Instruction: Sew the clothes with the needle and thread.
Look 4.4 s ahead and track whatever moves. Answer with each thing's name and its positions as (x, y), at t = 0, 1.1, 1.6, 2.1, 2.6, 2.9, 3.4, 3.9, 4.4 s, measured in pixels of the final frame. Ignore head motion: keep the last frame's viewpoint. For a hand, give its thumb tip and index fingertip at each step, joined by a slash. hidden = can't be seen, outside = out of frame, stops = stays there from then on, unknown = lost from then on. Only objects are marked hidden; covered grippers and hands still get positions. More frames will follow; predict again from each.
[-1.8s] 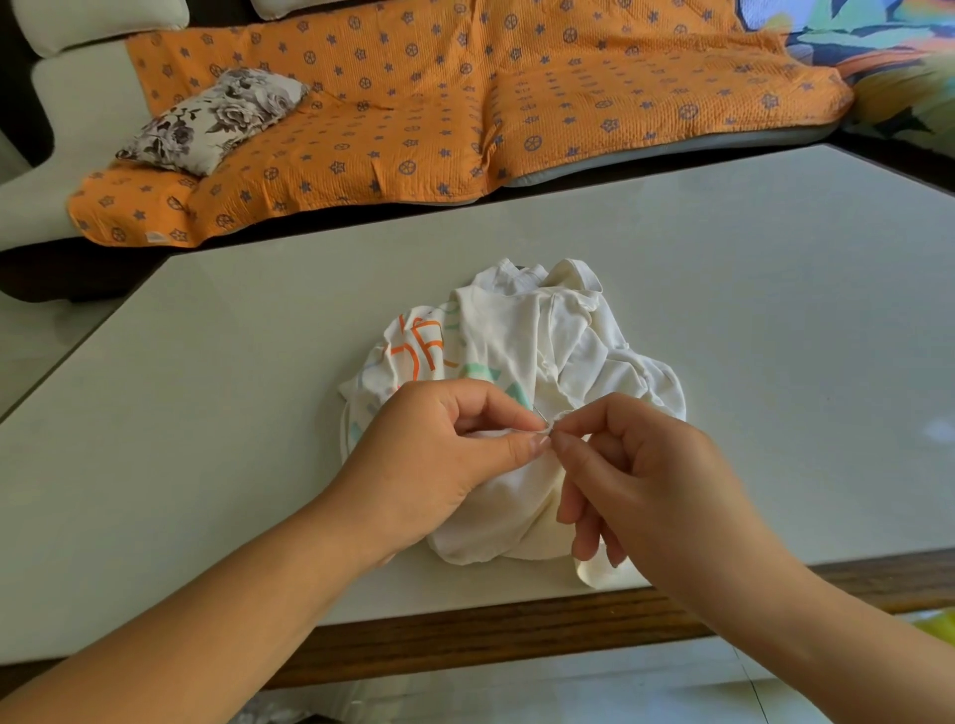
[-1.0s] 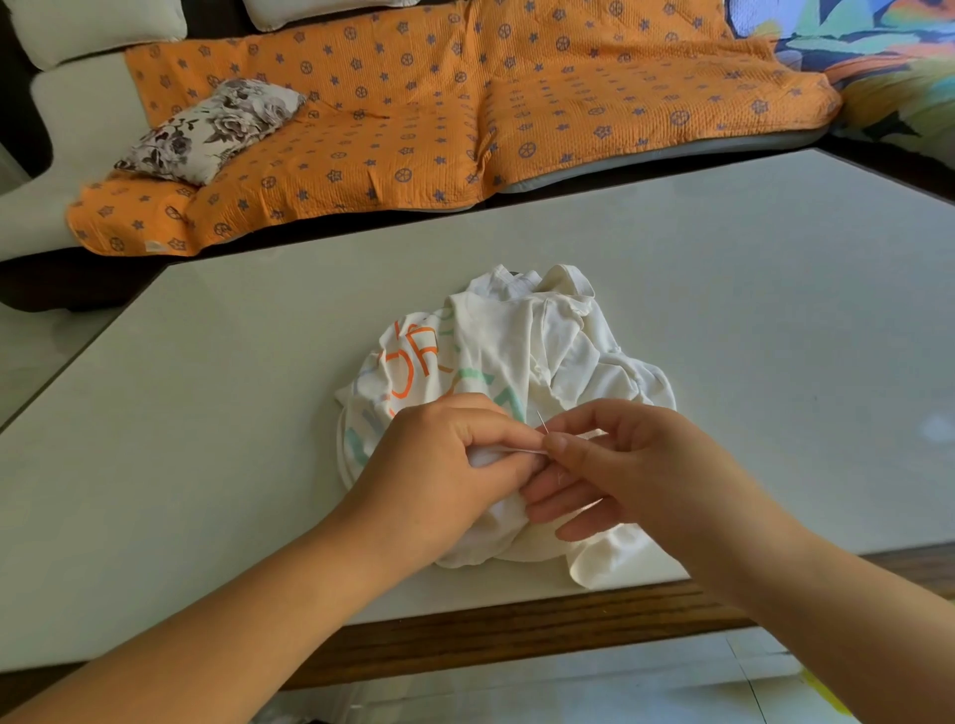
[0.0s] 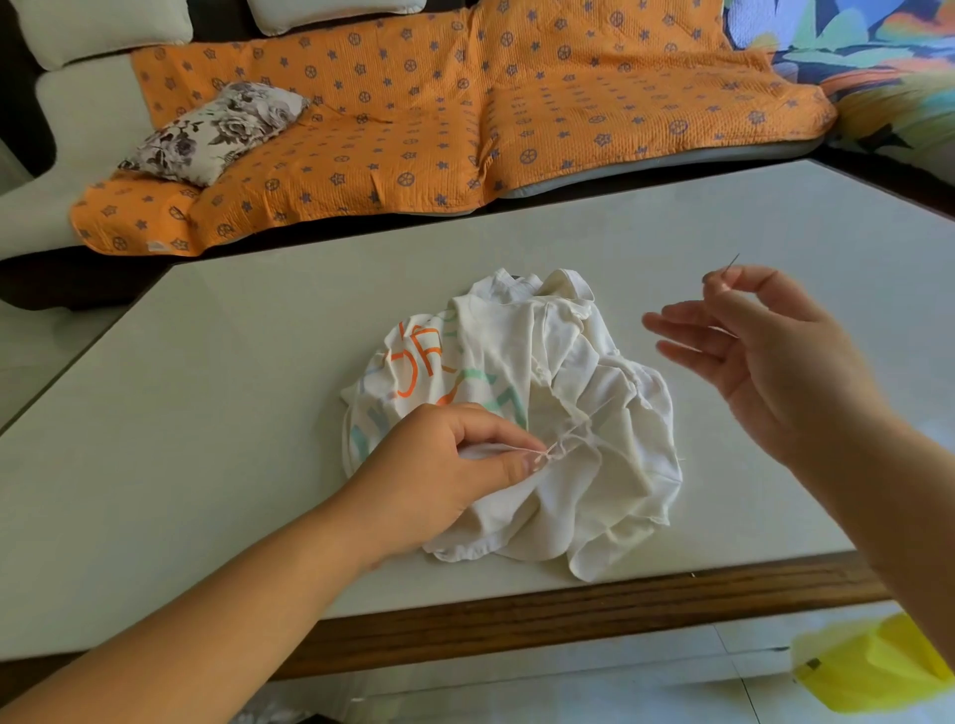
white printed T-shirt: (510, 415) (507, 423) (510, 422) (512, 421) (511, 420) (510, 421) (527, 419) (531, 416) (538, 414)
sewing needle with white thread: (727, 267) (552, 447) (579, 424) (540, 413) (573, 431) (590, 440) (753, 316) (837, 309) (711, 325)
left hand: (545, 459)/(553, 452) (500, 417)/(512, 411) (514, 402)/(525, 402) (521, 404)/(532, 399) (512, 397)/(517, 391) (507, 398)/(516, 395) (530, 437)/(538, 438) (534, 442)/(545, 441) (548, 441)/(557, 441)
right hand: (705, 286)/(711, 286) (558, 446)/(557, 455) (589, 411)/(585, 421) (555, 434)/(543, 437) (547, 452)/(540, 468) (599, 426)/(596, 442) (749, 303)/(742, 299) (809, 324)/(802, 322) (719, 337)/(703, 339)

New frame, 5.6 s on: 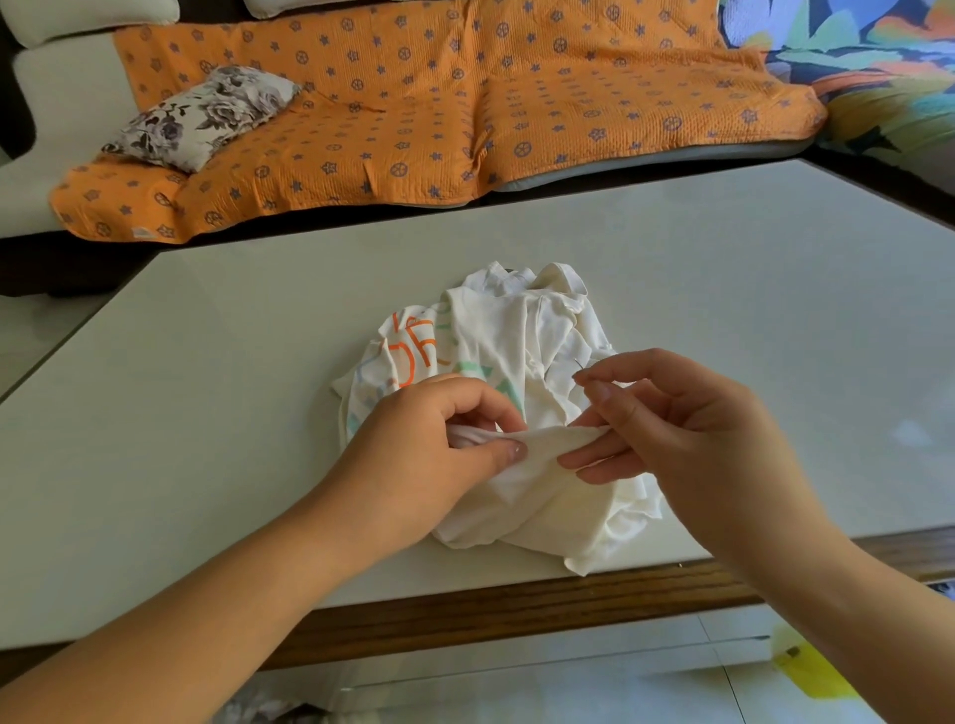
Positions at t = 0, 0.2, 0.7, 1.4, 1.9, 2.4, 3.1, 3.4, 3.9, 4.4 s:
sewing needle with white thread: (579, 370) (574, 379) (566, 413) (556, 436) (550, 447) (540, 427) (527, 418) (550, 423) (662, 319) (711, 297)
left hand: (527, 450)/(526, 436) (536, 440)/(535, 431) (529, 439)/(533, 440) (529, 430)/(532, 430) (530, 435)/(534, 430) (528, 434)/(532, 439) (545, 444)/(551, 441) (562, 439)/(559, 437) (536, 442)/(536, 422) (520, 432)/(527, 406)
right hand: (594, 389)/(575, 390) (597, 398)/(575, 387) (594, 432)/(563, 425) (594, 438)/(568, 440) (584, 450)/(561, 455) (563, 457)/(534, 454) (550, 446)/(525, 424) (551, 437)/(549, 443) (659, 313)/(666, 320) (714, 301)/(712, 304)

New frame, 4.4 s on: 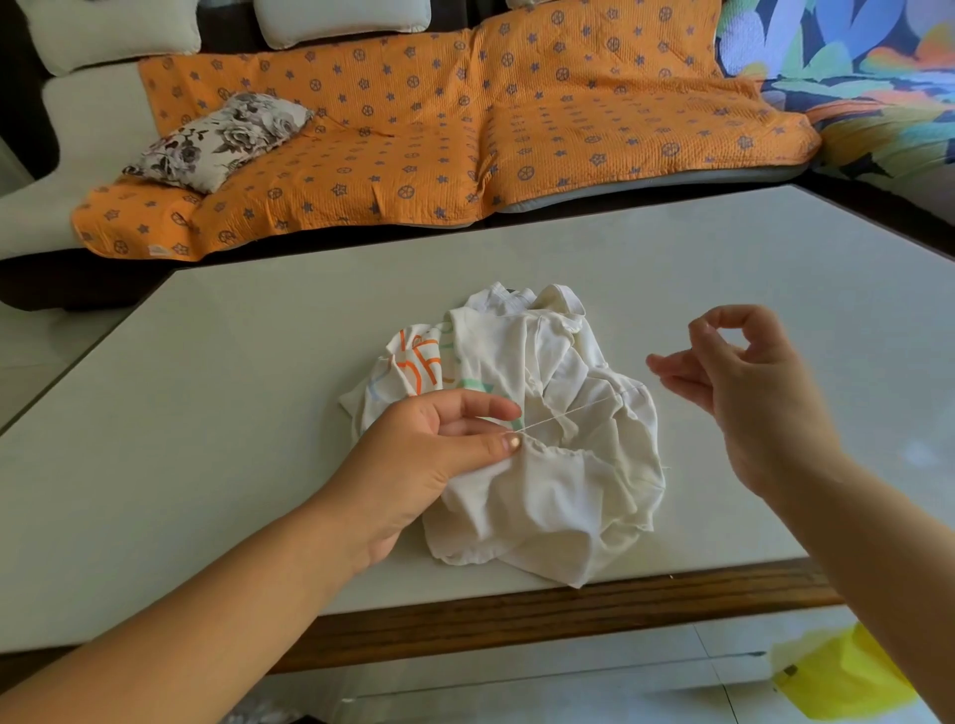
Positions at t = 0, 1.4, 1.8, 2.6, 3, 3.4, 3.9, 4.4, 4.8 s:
white printed T-shirt: (515, 424) (507, 419) (502, 402) (507, 401) (508, 402) (501, 404) (496, 399) (478, 429) (500, 417)
sewing needle with white thread: (698, 319) (577, 400) (532, 437) (536, 440) (541, 438) (532, 418) (544, 418) (528, 403) (598, 342)
left hand: (517, 445)/(523, 421) (517, 451)/(520, 449) (523, 439)/(525, 436) (528, 442)/(537, 434) (533, 450)/(543, 445) (533, 440)/(546, 424) (525, 442)/(542, 433) (526, 422)/(534, 414) (526, 438)/(534, 429)
right hand: (701, 324)/(699, 326) (589, 397)/(584, 406) (542, 442)/(534, 447) (553, 451)/(536, 453) (548, 444)/(546, 459) (542, 435)/(540, 428) (551, 407)/(542, 420) (533, 390)/(529, 408) (594, 350)/(588, 351)

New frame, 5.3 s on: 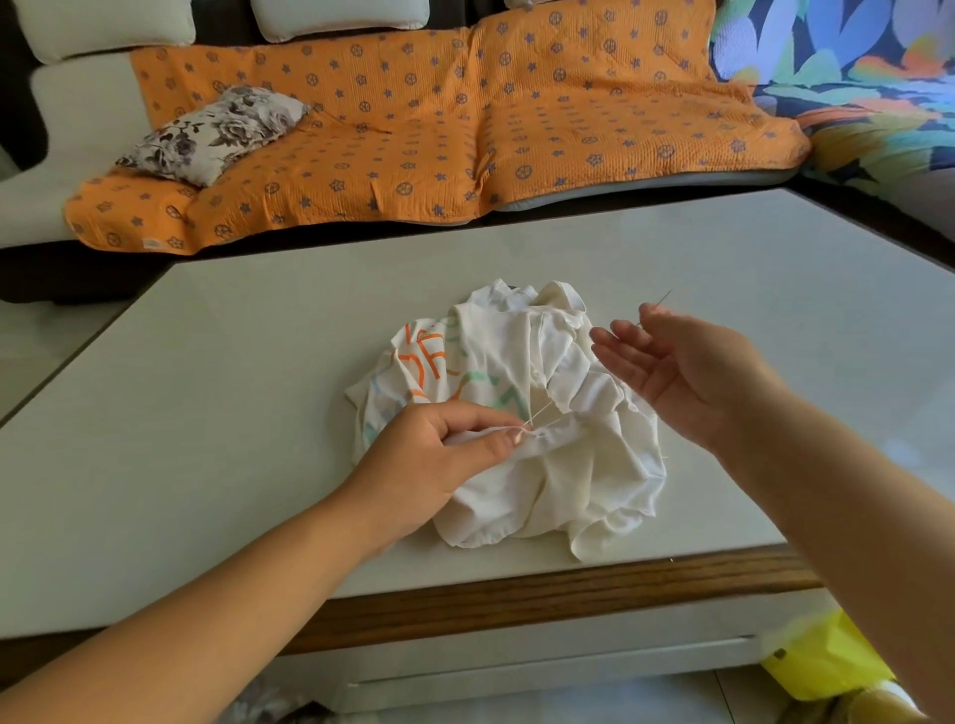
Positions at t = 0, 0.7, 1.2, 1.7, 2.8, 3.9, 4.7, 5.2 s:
sewing needle with white thread: (661, 300) (662, 327) (548, 399) (530, 429) (529, 431) (613, 341) (687, 312) (569, 396)
right hand: (642, 316)/(641, 315) (677, 328)/(662, 330) (576, 413)/(548, 412) (561, 429)/(535, 435) (545, 437)/(531, 442) (600, 352)/(592, 352) (696, 313)/(685, 317) (583, 404)/(569, 415)

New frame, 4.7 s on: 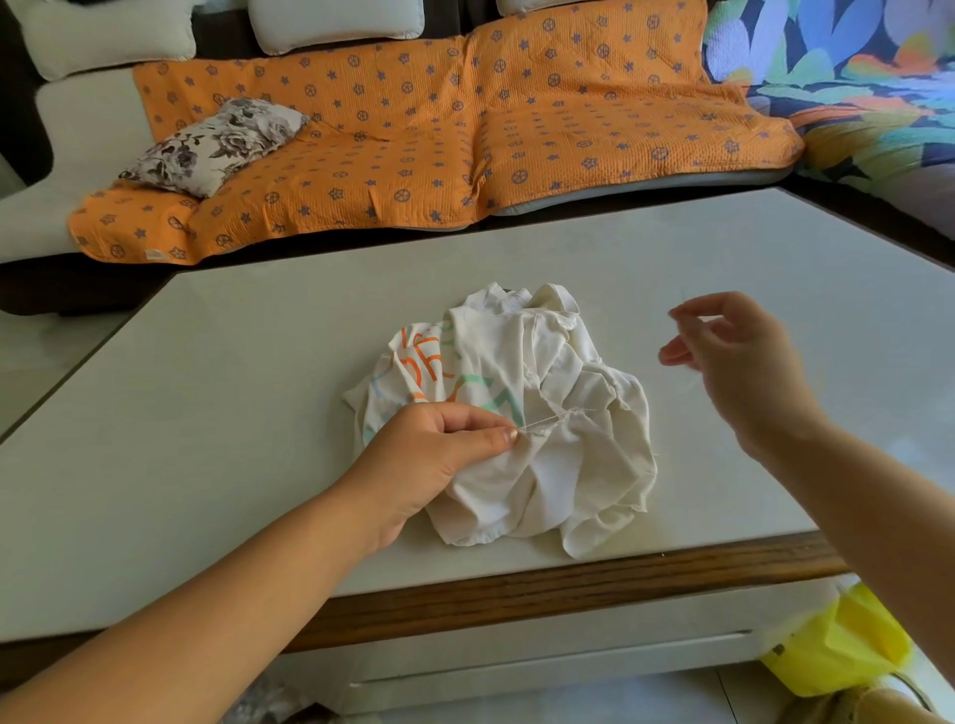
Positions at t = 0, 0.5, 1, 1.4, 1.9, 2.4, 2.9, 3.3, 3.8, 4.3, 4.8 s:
sewing needle with white thread: (673, 312) (557, 396) (519, 431) (510, 426) (522, 423) (521, 421) (621, 319) (665, 261) (670, 301) (527, 433) (520, 439)
left hand: (514, 433)/(522, 434) (511, 433)/(515, 429) (509, 420)/(512, 416) (505, 421)/(511, 419) (516, 428)/(521, 423) (521, 438)/(534, 427) (523, 437)/(533, 427) (514, 445)/(527, 435) (513, 448)/(526, 439) (522, 444)/(527, 443) (503, 435)/(512, 433)
right hand: (682, 313)/(671, 316) (571, 403)/(558, 414) (548, 439)/(522, 442) (543, 440)/(510, 436) (531, 424)/(527, 439) (528, 416)/(526, 423) (612, 320)/(606, 323) (651, 276)/(648, 282) (678, 306)/(665, 310) (542, 417)/(533, 430) (547, 441)/(523, 446)

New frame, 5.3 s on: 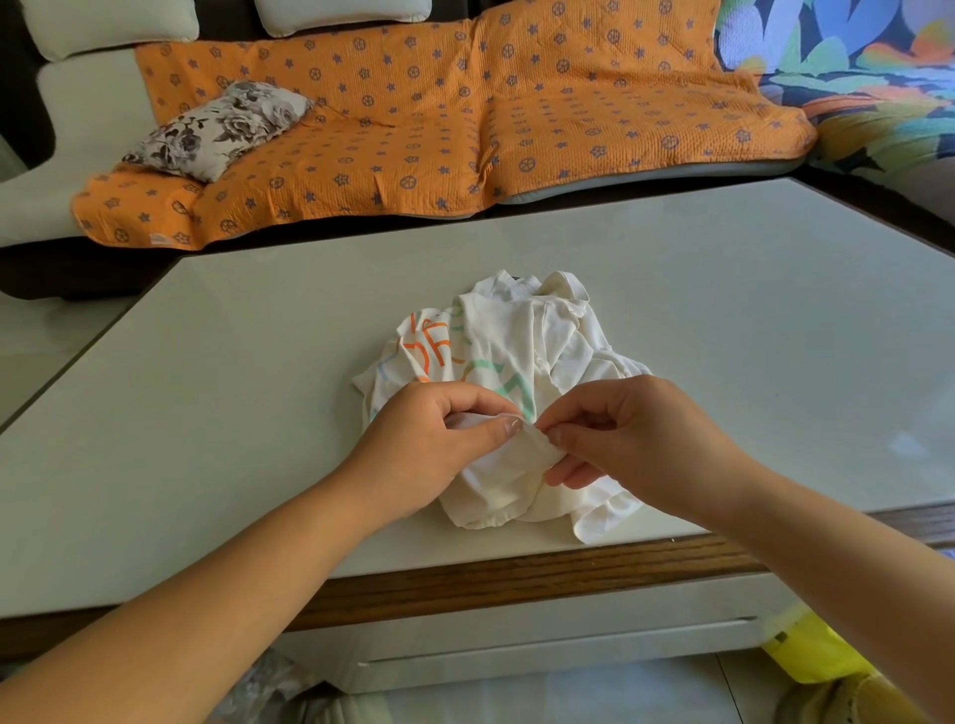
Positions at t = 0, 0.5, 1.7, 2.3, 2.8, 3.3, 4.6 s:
sewing needle with white thread: (533, 425) (523, 424) (517, 403) (639, 311) (721, 277) (549, 409) (537, 419)
left hand: (518, 421)/(526, 417) (523, 434)/(527, 427) (532, 421)/(530, 418) (523, 423)/(531, 421) (520, 428)/(526, 427) (545, 417)/(545, 417) (525, 406)/(525, 403)
right hand: (555, 429)/(533, 434) (535, 426)/(522, 429) (528, 413)/(519, 412) (632, 319)/(634, 314) (716, 289)/(711, 292) (560, 409)/(552, 418) (566, 431)/(544, 431)

